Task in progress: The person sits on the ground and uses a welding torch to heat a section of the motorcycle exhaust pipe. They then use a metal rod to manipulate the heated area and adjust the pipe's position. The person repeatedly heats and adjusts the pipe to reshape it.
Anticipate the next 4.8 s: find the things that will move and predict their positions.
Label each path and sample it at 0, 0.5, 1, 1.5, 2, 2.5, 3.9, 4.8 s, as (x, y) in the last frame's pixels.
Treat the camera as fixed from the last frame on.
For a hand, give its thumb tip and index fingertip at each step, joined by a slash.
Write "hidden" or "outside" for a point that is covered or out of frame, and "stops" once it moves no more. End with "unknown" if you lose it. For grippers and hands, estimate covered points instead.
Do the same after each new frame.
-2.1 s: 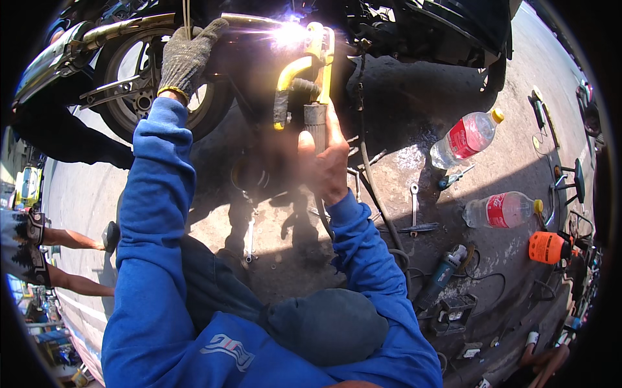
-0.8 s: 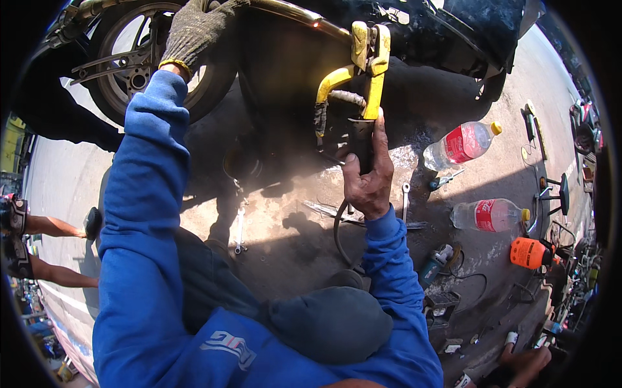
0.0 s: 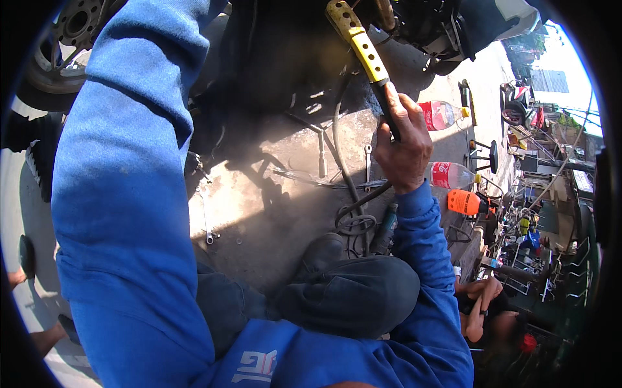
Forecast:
yellow electrode holder: (370, 62) (373, 56) (374, 53) (368, 54) (374, 55) (368, 59) (365, 151) (372, 156)
bunch of welding rods: hidden hidden hidden hidden hidden hidden outside (250, 127)
left hand: outside outside outside outside outside outside outside (207, 170)/(207, 159)
right hand: (388, 124)/(387, 88) (387, 118)/(387, 83) (385, 116)/(386, 82) (385, 120)/(386, 85) (388, 119)/(391, 85) (389, 122)/(386, 89) (348, 185)/(347, 169) (402, 178)/(353, 167)

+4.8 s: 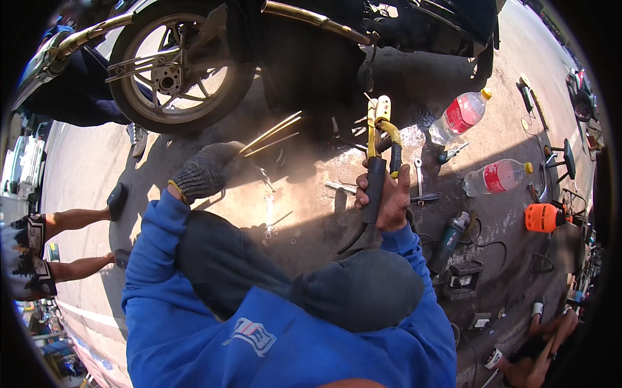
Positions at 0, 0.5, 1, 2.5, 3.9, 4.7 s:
yellow electrode holder: (377, 150) (331, 225) (344, 199) (281, 179) (333, 195) (375, 205)
bunch of welding rods: (270, 136) (289, 137) (287, 128) (209, 137) (253, 85) (233, 119)
left hand: (242, 160)/(246, 156) (258, 162)/(263, 154) (260, 154)/(262, 147) (212, 111)/(217, 94) (239, 123)/(248, 111) (239, 73)/(244, 64)
right hand: (412, 167)/(364, 163) (350, 208)/(335, 207) (352, 190)/(340, 189) (309, 207)/(289, 191) (345, 216)/(323, 204) (376, 192)/(364, 197)

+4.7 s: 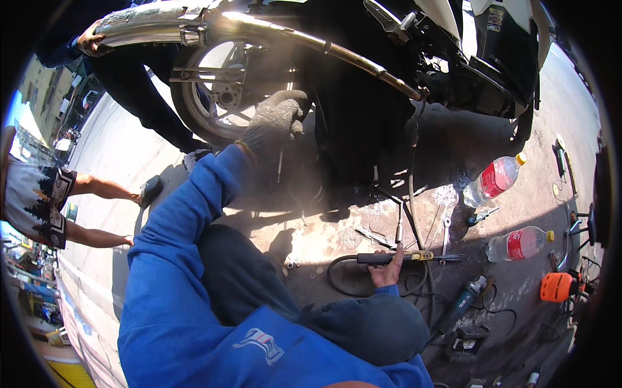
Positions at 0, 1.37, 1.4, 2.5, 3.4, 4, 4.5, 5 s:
yellow electrode holder: (398, 257) (368, 244) stops
bunch of welding rods: (283, 150) (321, 106) (322, 106) (308, 90) (300, 81) (316, 85) (309, 92) (293, 100)
chrome exhaust muffler with pipe: (180, 24) (158, 27) (157, 24) (155, 33) (125, 38) (147, 34) (139, 42) (165, 39)
left hand: (296, 108)/(302, 100) (299, 60)/(302, 64) (298, 57)/(302, 61) (273, 55)/(280, 57) (284, 32)/(291, 34) (285, 27)/(292, 22) (284, 29)/(296, 35) (281, 26)/(299, 35)
right hand: (402, 245)/(389, 248) outside outside (98, 173)/(97, 122) (110, 52)/(98, 41) (102, 15)/(108, 9) (114, 38)/(118, 33) unknown

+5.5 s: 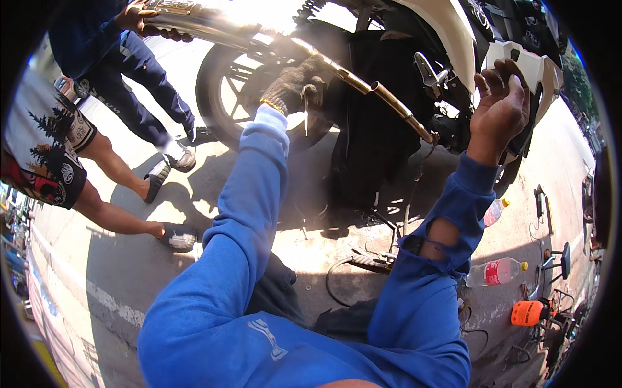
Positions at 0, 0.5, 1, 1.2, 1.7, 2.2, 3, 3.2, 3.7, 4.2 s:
bunch of welding rods: (306, 118) (328, 111) (333, 111) (338, 108) (336, 107) (334, 107) (348, 112) stops
chrome exhaust muffler with pipe: (238, 27) (236, 27) (239, 29) (243, 25) (247, 24) (251, 23) (229, 13) stops
left hand: (321, 56)/(323, 67) (338, 58)/(340, 72) (321, 82)/(338, 54) (322, 83)/(338, 55) (322, 81)/(338, 54) (321, 78)/(337, 54) (345, 56)/(338, 73) (346, 55)/(341, 71) stops
right hand: (513, 77)/(505, 60) (474, 73)/(462, 64) (424, 80)/(423, 68) (379, 97)/(392, 77) (368, 98)/(383, 79) (367, 94)/(381, 78) (371, 95)/(377, 80) stops

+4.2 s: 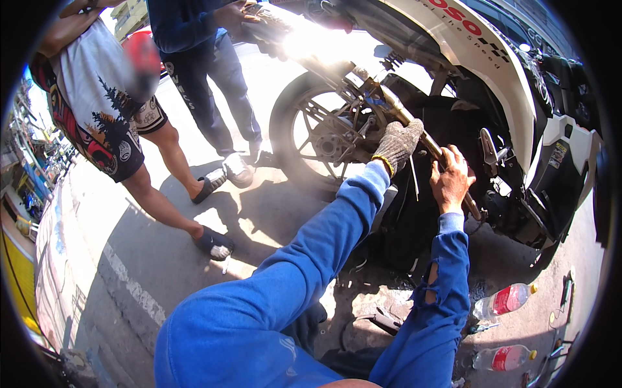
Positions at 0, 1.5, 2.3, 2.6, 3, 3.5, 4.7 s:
bunch of welding rods: (414, 177) (394, 159) hidden hidden hidden hidden (391, 157)
chrome exhaust muffler with pipe: (319, 48) (334, 65) (330, 64) (331, 65) (328, 67) (330, 68) (334, 62)
left hand: (420, 121)/(413, 133) (402, 116)/(409, 109) unknown
right hand: (434, 163)/(441, 149) (429, 160)/(437, 145) (430, 159)/(438, 145) (429, 160)/(437, 147) (434, 163)/(447, 144) (429, 161)/(439, 149) (434, 168)/(426, 157)

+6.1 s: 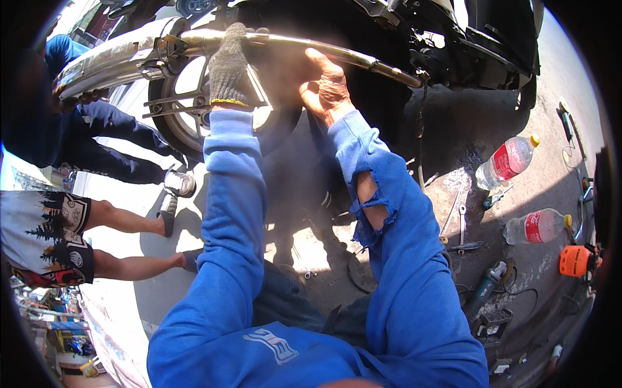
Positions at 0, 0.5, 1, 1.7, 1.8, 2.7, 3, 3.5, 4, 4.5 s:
bunch of welding rods: (259, 85) (273, 85) (283, 84) (290, 80) (290, 80) (283, 81) (283, 83) (273, 86) (265, 88) (265, 88)
chrome exhaust muffler with pipe: (141, 53) (148, 59) (155, 65) hidden hidden hidden (181, 59) (151, 54) (151, 53) (145, 51)
left hand: (238, 30)/(247, 27) (251, 35)/(253, 30) (261, 35)/(255, 26) (264, 30)/(260, 24) (264, 30)/(261, 24) (259, 31)/(258, 26) (259, 27)/(259, 24) (254, 25)/(256, 24) (249, 28)/(255, 28) (242, 27)/(250, 29)
right hand: (309, 50)/(303, 44) (311, 49)/(307, 45) (312, 120)/(318, 124) (315, 57)/(315, 38) (317, 58)/(317, 39) (317, 56)/(316, 41) (318, 60)/(319, 28) (342, 38)/(337, 22) (337, 56)/(336, 57) (319, 42)/(318, 34)

